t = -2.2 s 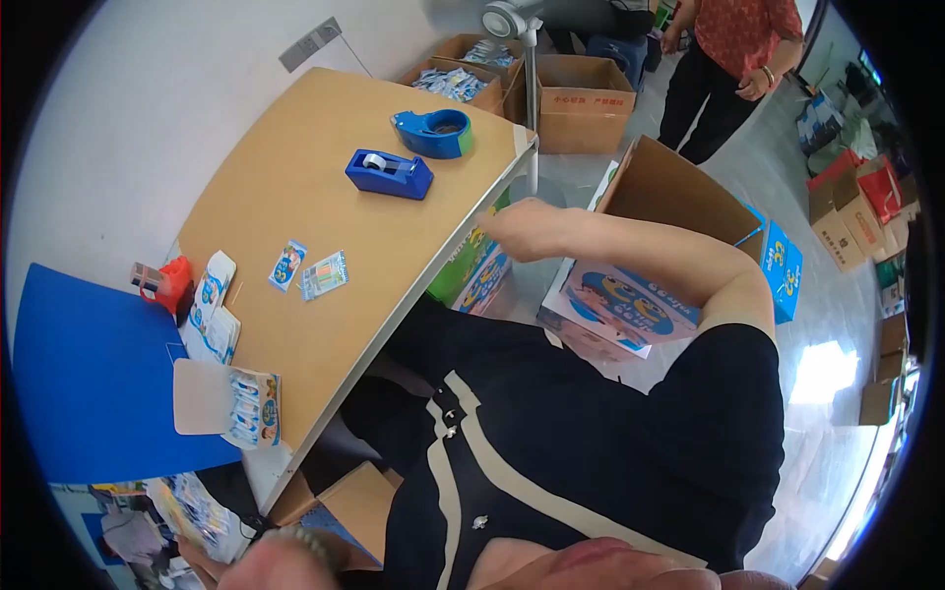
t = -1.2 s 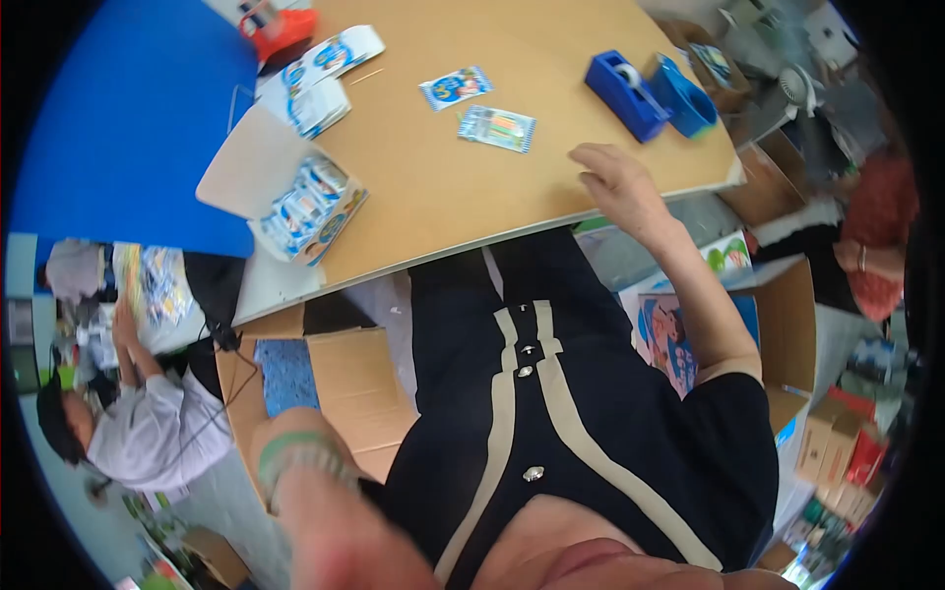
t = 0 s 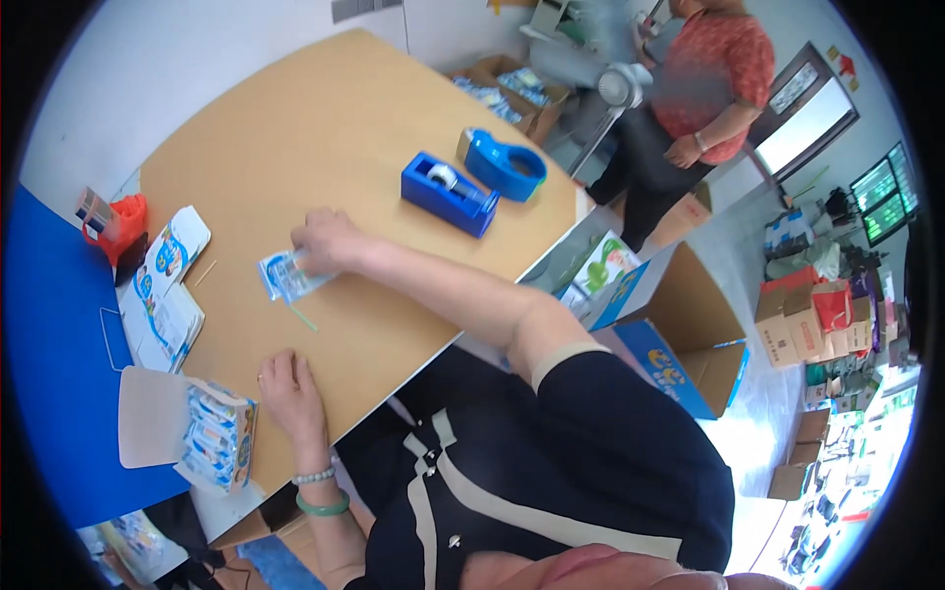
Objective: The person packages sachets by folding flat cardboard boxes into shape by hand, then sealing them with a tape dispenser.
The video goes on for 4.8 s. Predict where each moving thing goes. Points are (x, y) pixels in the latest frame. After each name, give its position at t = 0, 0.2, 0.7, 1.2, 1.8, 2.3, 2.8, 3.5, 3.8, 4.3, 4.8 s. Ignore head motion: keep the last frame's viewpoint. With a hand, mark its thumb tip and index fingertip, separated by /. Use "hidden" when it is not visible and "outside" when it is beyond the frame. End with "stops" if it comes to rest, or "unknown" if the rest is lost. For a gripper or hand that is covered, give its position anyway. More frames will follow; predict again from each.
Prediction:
clear-backed candy sachet: (300, 276) (309, 277) (353, 289) (356, 295) stops
blue printed candy sachet: (281, 273) (291, 273) (343, 284) hidden hidden hidden hidden hidden hidden hidden hidden
left hand: (301, 361)/(294, 356) (302, 358)/(294, 353) (303, 357)/(295, 349) (303, 357)/(297, 349) (305, 359)/(297, 349) (302, 360)/(294, 349) (291, 364)/(284, 354) (282, 356)/(269, 349) (278, 359)/(267, 349) (288, 364)/(281, 355) (296, 363)/(287, 352)
right hand: (312, 268)/(307, 247) (316, 277)/(312, 255) (359, 293)/(359, 263) (360, 288)/(359, 268) unknown

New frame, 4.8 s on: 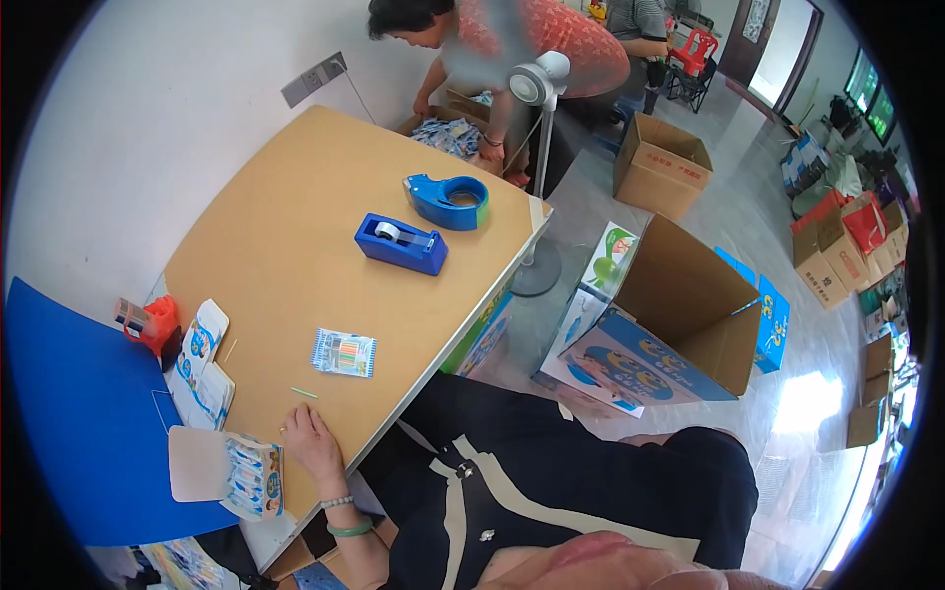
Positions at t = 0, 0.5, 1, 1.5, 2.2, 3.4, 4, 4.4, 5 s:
right hand: (588, 440)/(596, 442) (581, 418)/(586, 414) (470, 400)/(451, 388) (481, 298)/(471, 280) (572, 272)/(573, 261) (572, 227)/(572, 221) (569, 267)/(572, 259) (558, 261)/(560, 253) (565, 245)/(576, 244)

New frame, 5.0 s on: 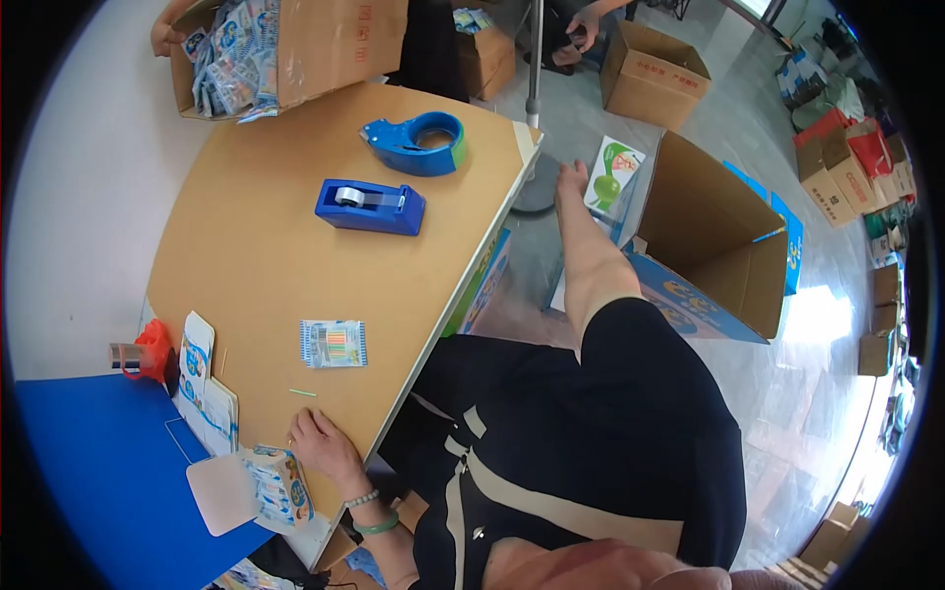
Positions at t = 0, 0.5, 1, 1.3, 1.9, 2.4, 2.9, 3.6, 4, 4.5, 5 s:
light blue packing tape dispenser: (416, 143) (416, 143) (416, 143) (416, 143) (414, 140) (469, 136) stops
dark blue desk tape dispenser: (369, 206) (369, 206) (369, 206) (369, 206) (369, 206) (369, 206) (401, 211) stops
brown carton of sachets: (288, 53) (288, 53) (288, 53) (288, 53) (288, 53) (288, 53) (288, 53) (256, 94) (248, 89) (222, 109) (222, 109)
right hand: (560, 163)/(571, 161) (564, 157)/(578, 159) (545, 210)/(544, 207) (553, 199)/(554, 185) (407, 144)/(405, 100) (374, 184)/(361, 130) (408, 204)/(390, 158) (319, 83)/(321, 45) (303, 146)/(314, 116) (303, 213)/(306, 176) (303, 214)/(302, 180)

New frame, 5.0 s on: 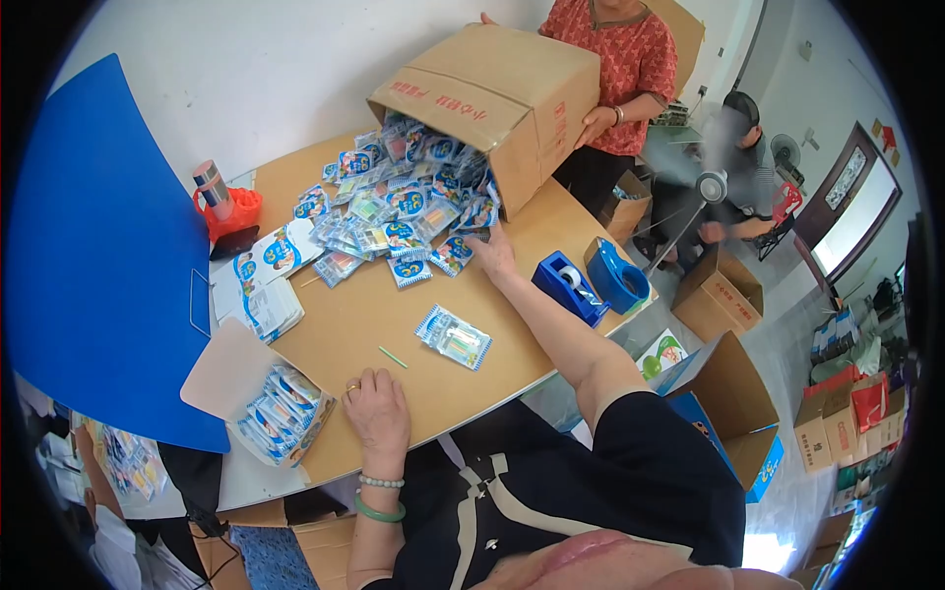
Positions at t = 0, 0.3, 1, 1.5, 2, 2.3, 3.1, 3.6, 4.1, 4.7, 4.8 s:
brown carton of sachets: (490, 111) (490, 111) (490, 111) (490, 111) (490, 111) (490, 111) (490, 111) (490, 111) (490, 111) (471, 120) (480, 116)
stack of flat white printed boxes: (261, 280) (261, 280) (261, 280) (261, 280) (261, 280) (261, 280) (250, 302) (249, 298) (256, 280) stops
left hand: (395, 388)/(385, 382) (396, 387)/(387, 382) (397, 387)/(388, 380) (399, 386)/(390, 379) (400, 387)/(392, 379) (387, 397)/(378, 389) (375, 434)/(364, 426) (369, 439)/(361, 435) (364, 426)/(359, 427) (407, 318)/(399, 312) (416, 210)/(405, 201)
right hand: (467, 241)/(481, 218) (475, 238)/(491, 222) (488, 227)/(501, 214) (490, 231)/(501, 210) (500, 231)/(508, 217) (478, 229)/(482, 216) (292, 277)/(283, 256) (285, 294)/(281, 274) (518, 222)/(517, 222) (519, 192)/(519, 185) (523, 196)/(518, 188)

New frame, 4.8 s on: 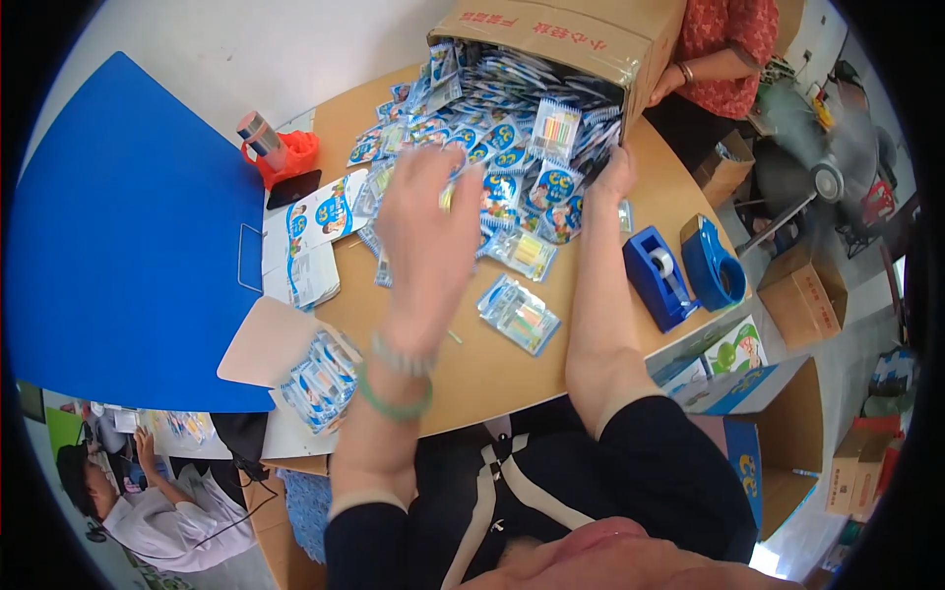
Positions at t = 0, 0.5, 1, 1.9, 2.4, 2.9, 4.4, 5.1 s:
brown carton of sachets: (561, 52) (553, 45) (548, 43) (544, 53) (593, 64) stops
left hand: (474, 175)/(461, 162) (446, 9)/(426, 18) (432, 26)/(418, 36) (440, 18)/(453, 40) (540, 73)/(519, 56) (539, 91)/(529, 82) (481, 389)/(445, 341) (522, 356)/(495, 312)
right hand: (618, 146)/(612, 136) (627, 151)/(614, 140) (624, 150)/(612, 142) (605, 134)/(590, 125) (583, 145)/(590, 145) (586, 140)/(591, 125) (560, 129)/(579, 116) (458, 138)/(452, 114)

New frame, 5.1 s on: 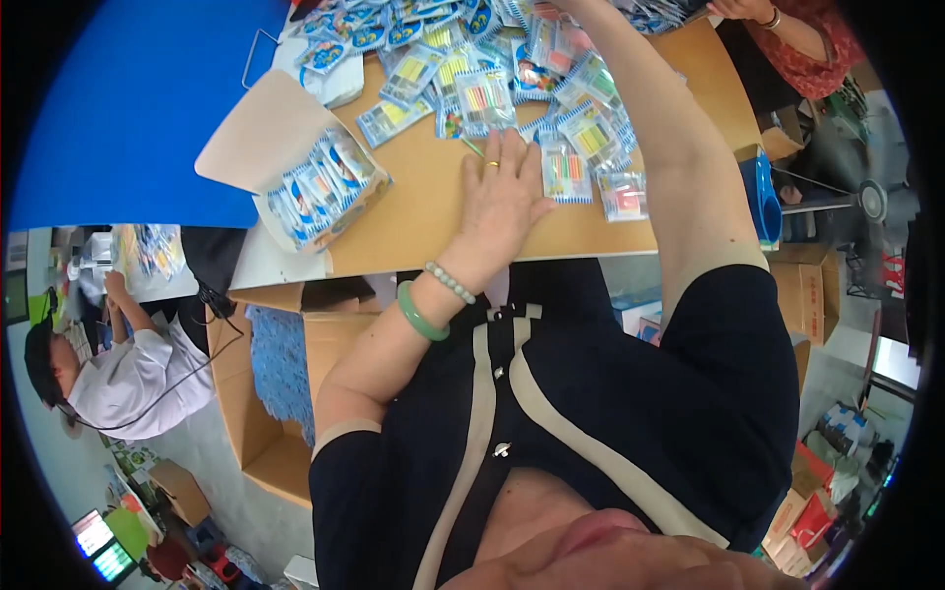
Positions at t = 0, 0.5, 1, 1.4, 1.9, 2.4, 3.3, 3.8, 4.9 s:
sachet of yellow candy sticks: (393, 117) (393, 117) (393, 117) (393, 117) (393, 117) (391, 120) (450, 196) (450, 196) (475, 209)
left hand: (550, 203)/(534, 147) (488, 211)/(472, 192) (468, 207)/(459, 199) (473, 223)/(466, 211) (475, 221)/(466, 210) (462, 209)/(457, 202) (339, 216)/(328, 204) (390, 192)/(379, 178) (478, 253)/(484, 237)
right hand: outside (587, 187)/(609, 140) (530, 52)/(534, 35) (327, 63)/(317, 44) (398, 3)/(394, 4) (398, 127)/(385, 107) (531, 210)/(515, 170) (526, 212)/(510, 174) (490, 243)/(488, 205)

